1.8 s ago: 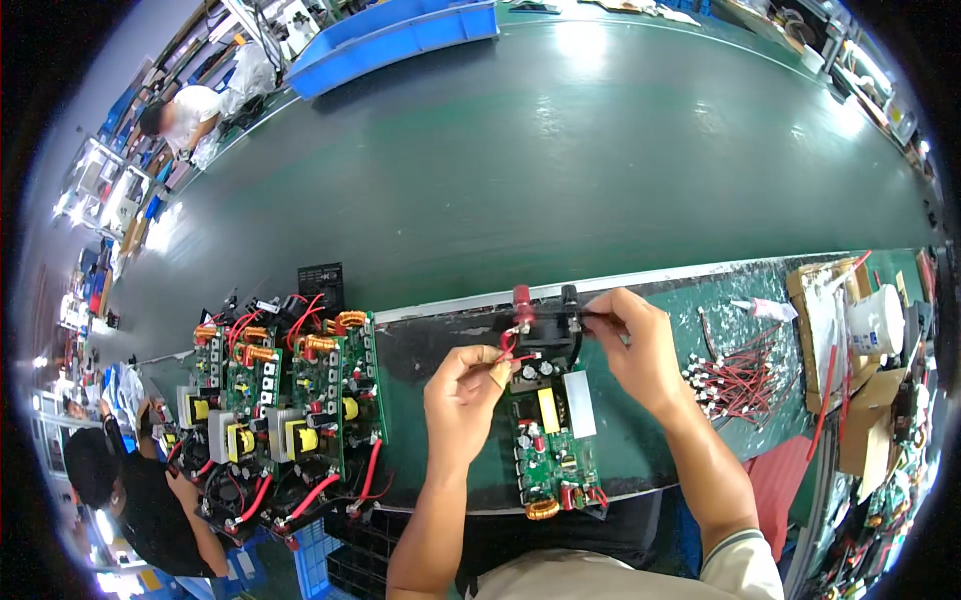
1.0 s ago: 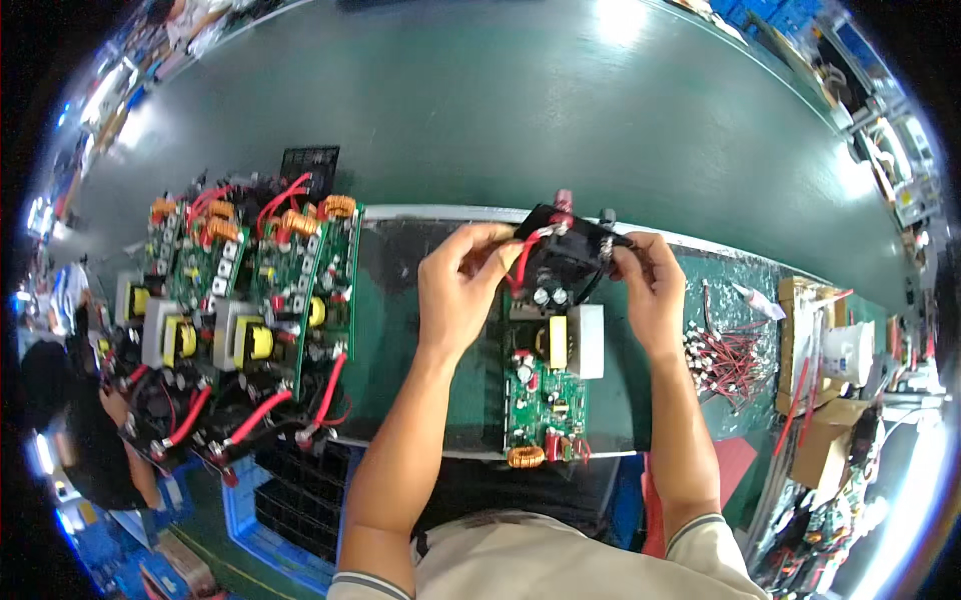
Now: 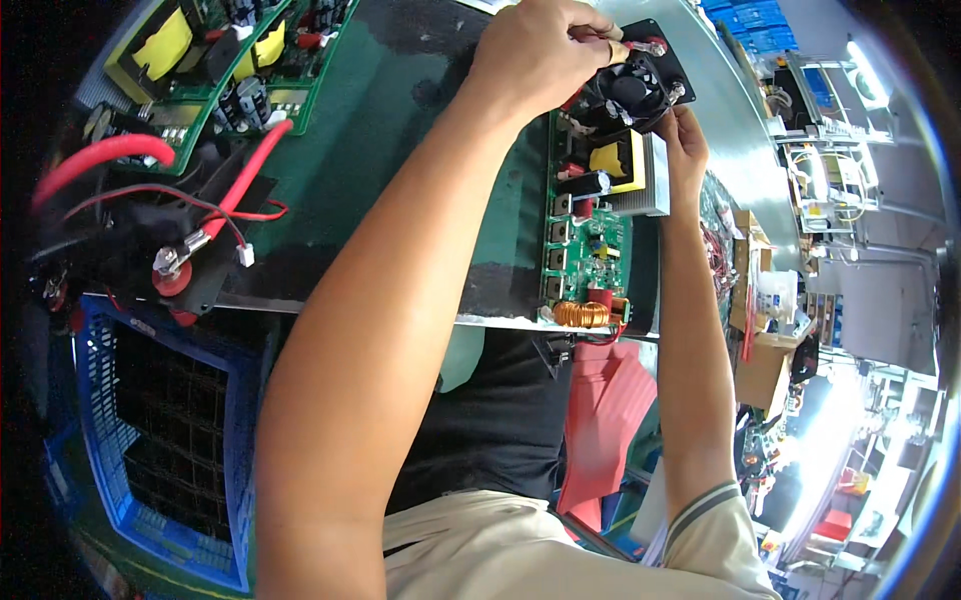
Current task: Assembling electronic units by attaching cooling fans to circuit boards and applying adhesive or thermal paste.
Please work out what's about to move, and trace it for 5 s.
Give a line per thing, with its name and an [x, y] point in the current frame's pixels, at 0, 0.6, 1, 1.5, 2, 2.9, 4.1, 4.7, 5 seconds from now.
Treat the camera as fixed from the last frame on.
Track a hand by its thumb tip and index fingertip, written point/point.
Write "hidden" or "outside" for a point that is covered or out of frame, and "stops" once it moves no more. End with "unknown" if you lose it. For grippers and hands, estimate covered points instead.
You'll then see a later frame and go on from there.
black fan panel with red and black terminals: [637, 82] [628, 87] [633, 83] [627, 89] [626, 76] [626, 76] [626, 78] [631, 77] [599, 89]
left hand: [621, 24]/[608, 23] [589, 80]/[581, 31] [585, 79]/[576, 31] [575, 88]/[562, 38] [490, 73]/[477, 23] [435, 64]/[450, 71] [536, 82]/[538, 65] [586, 128]/[600, 113] [583, 121]/[609, 110]
right hand: [662, 110]/[651, 112] [650, 113]/[638, 111] [641, 107]/[635, 119] [630, 118]/[628, 129] [662, 199]/[667, 186] [658, 330]/[641, 321] [652, 104]/[648, 84] [657, 128]/[674, 115] [611, 136]/[599, 114]

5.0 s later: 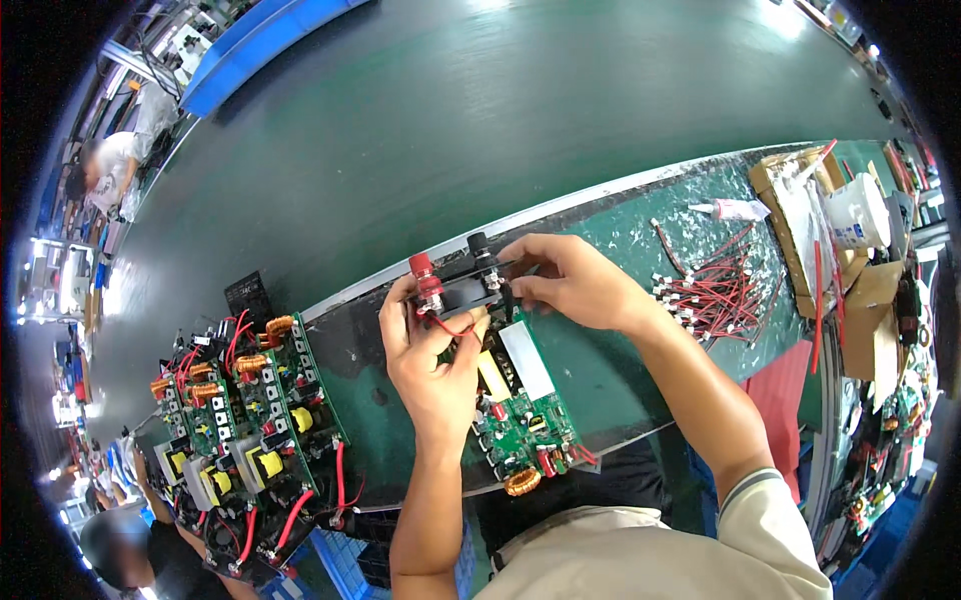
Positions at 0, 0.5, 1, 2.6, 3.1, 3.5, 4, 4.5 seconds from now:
black fan panel with red and black terminals: [461, 291] [455, 288] [470, 284] [462, 284] [466, 281] [477, 275] [473, 282] [469, 280]
left hand: [472, 324]/[475, 309] [471, 324]/[468, 307] [481, 321]/[480, 304] [483, 346]/[465, 283] [483, 345]/[472, 291] [480, 338]/[475, 290] [480, 347]/[473, 303] [468, 339]/[457, 297]
right hand: [519, 287]/[504, 265] [666, 261]/[539, 224] [581, 155]/[602, 100] [524, 298]/[510, 292] [529, 310]/[514, 305] [534, 310]/[519, 308] [528, 309]/[521, 301] [526, 309]/[515, 303]

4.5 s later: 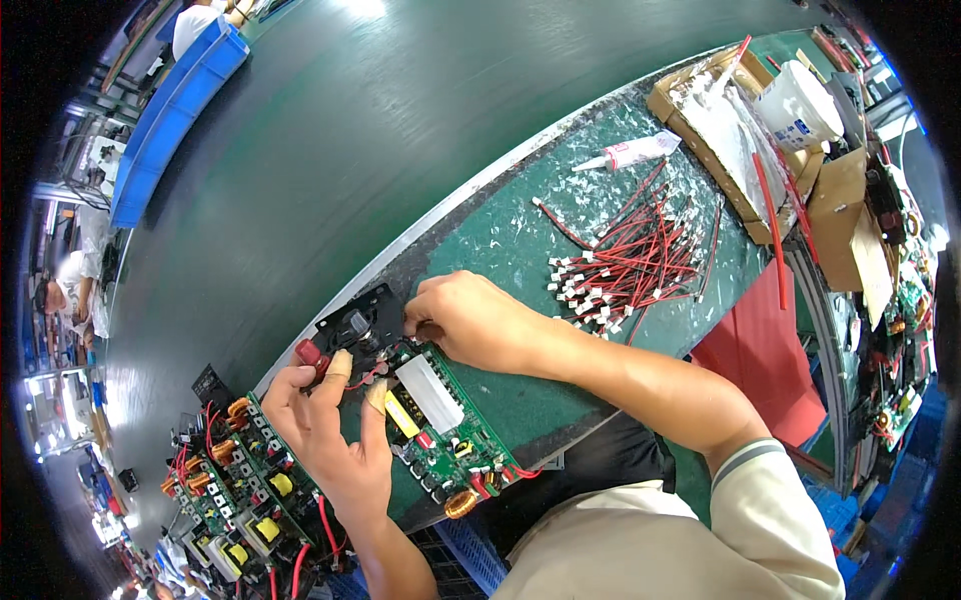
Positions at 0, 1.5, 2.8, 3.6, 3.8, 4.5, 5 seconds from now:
white and pink adhesive tube: [635, 151] [635, 151] [635, 151] [635, 151] [635, 151] [635, 151] [613, 151]
left hand: [371, 388]/[340, 357] [369, 387]/[338, 360] [349, 383]/[334, 364] [345, 387]/[331, 376] [343, 388]/[328, 374] [342, 389]/[328, 373] [362, 401]/[285, 370]
right hand: [434, 334]/[421, 332] [419, 330]/[419, 329] [424, 328]/[420, 327] [425, 337]/[421, 330] [420, 330]/[419, 324] [408, 330]/[402, 318] [641, 159]/[603, 119]

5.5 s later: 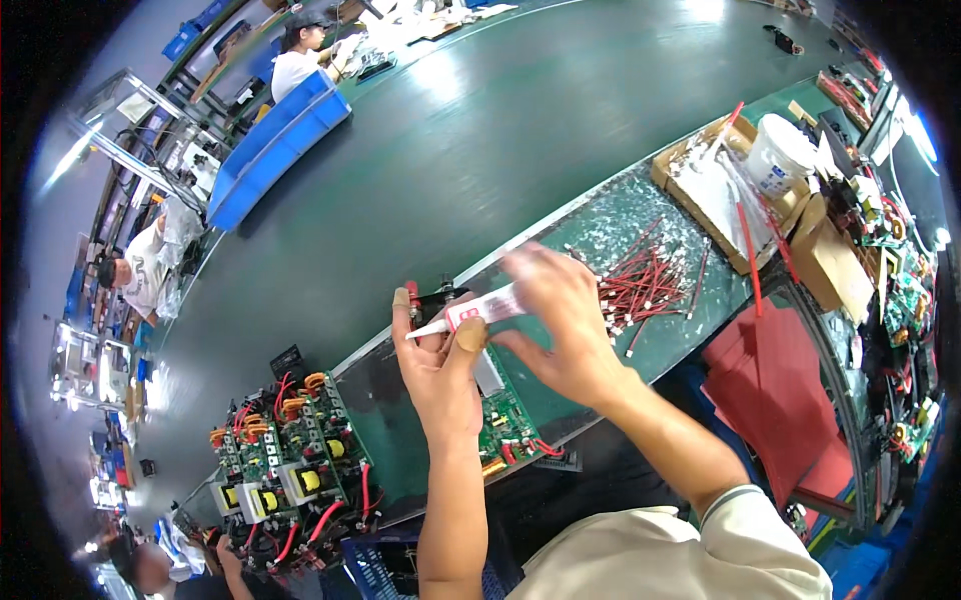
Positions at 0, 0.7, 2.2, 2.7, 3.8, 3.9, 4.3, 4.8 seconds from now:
white and pink adhesive tube: [480, 310] [540, 317] [525, 323] [535, 317] [771, 407] [808, 420] [864, 453] [881, 402]
left hand: [473, 319]/[405, 293] [462, 368]/[416, 300] [479, 375]/[415, 309] [480, 375]/[417, 309] [427, 396]/[399, 357] [557, 430]/[552, 398] [839, 383]/[848, 365] [844, 334]/[851, 301]
right hand: [504, 337]/[484, 278] [559, 303]/[537, 304] [543, 323]/[530, 326] [558, 317]/[541, 321] [780, 401]/[767, 376] [815, 425]/[808, 402] [862, 466]/[861, 452] [868, 409]/[867, 399]

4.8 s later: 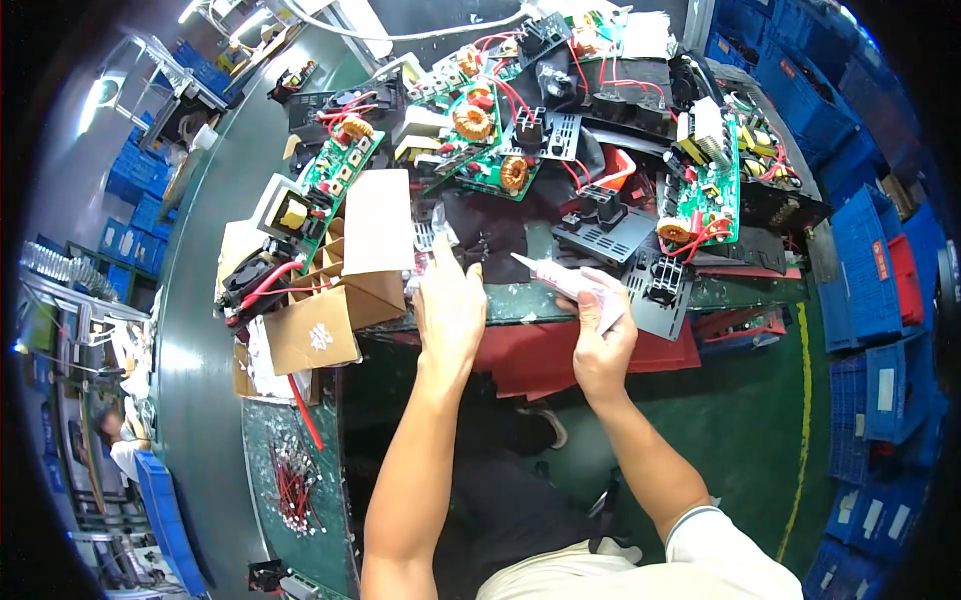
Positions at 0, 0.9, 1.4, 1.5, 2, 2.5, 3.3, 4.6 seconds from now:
white and pink adhesive tube: [571, 283] [545, 268] [541, 265] [539, 268] [548, 275] [510, 307] [255, 450] [255, 450]
left hand: [475, 268]/[444, 235] [484, 255]/[474, 246] [478, 266]/[469, 250] [477, 265]/[465, 248] [482, 254]/[478, 248] [511, 362]/[493, 328] outside outside
right hand: [585, 291]/[581, 273] [569, 271]/[560, 258] [564, 267]/[559, 254] [559, 270]/[552, 258] [567, 275]/[560, 262] [526, 348]/[506, 297] outside outside

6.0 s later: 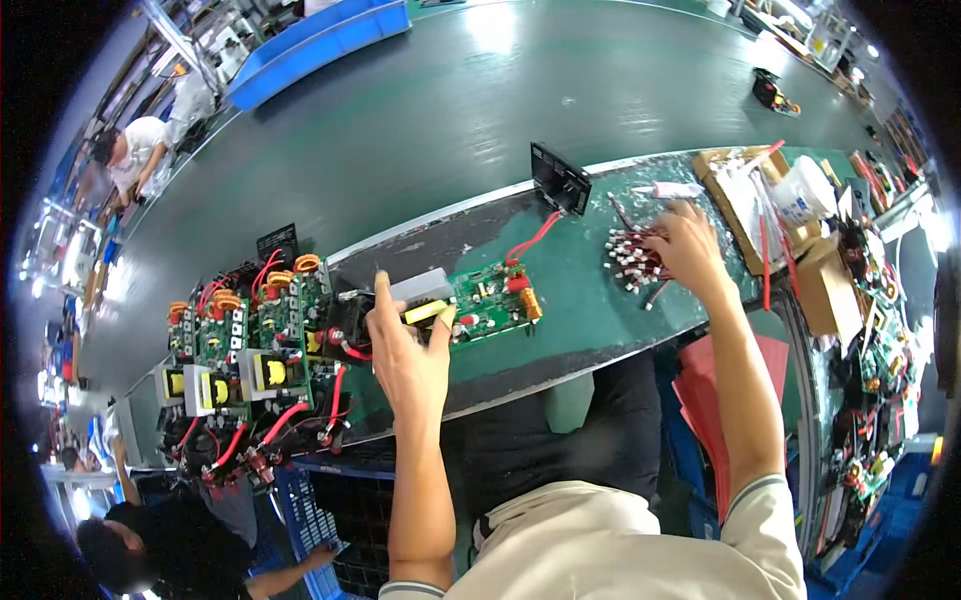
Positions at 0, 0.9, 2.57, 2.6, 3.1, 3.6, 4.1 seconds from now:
thin red and black wire with white connectors: [655, 240] [557, 288] [459, 298] [458, 297] [444, 300] [454, 299] hidden
left hand: [439, 316]/[381, 282] [538, 290]/[534, 267] [483, 374]/[465, 315] [482, 374]/[465, 314] [480, 364]/[454, 308] [489, 352]/[456, 317] [550, 444]/[537, 429]
right hand: [651, 242]/[660, 231] [588, 296]/[578, 274] [470, 302]/[461, 288] [469, 302]/[460, 288] [466, 306]/[455, 290] [462, 300]/[463, 293] [564, 353]/[564, 342]

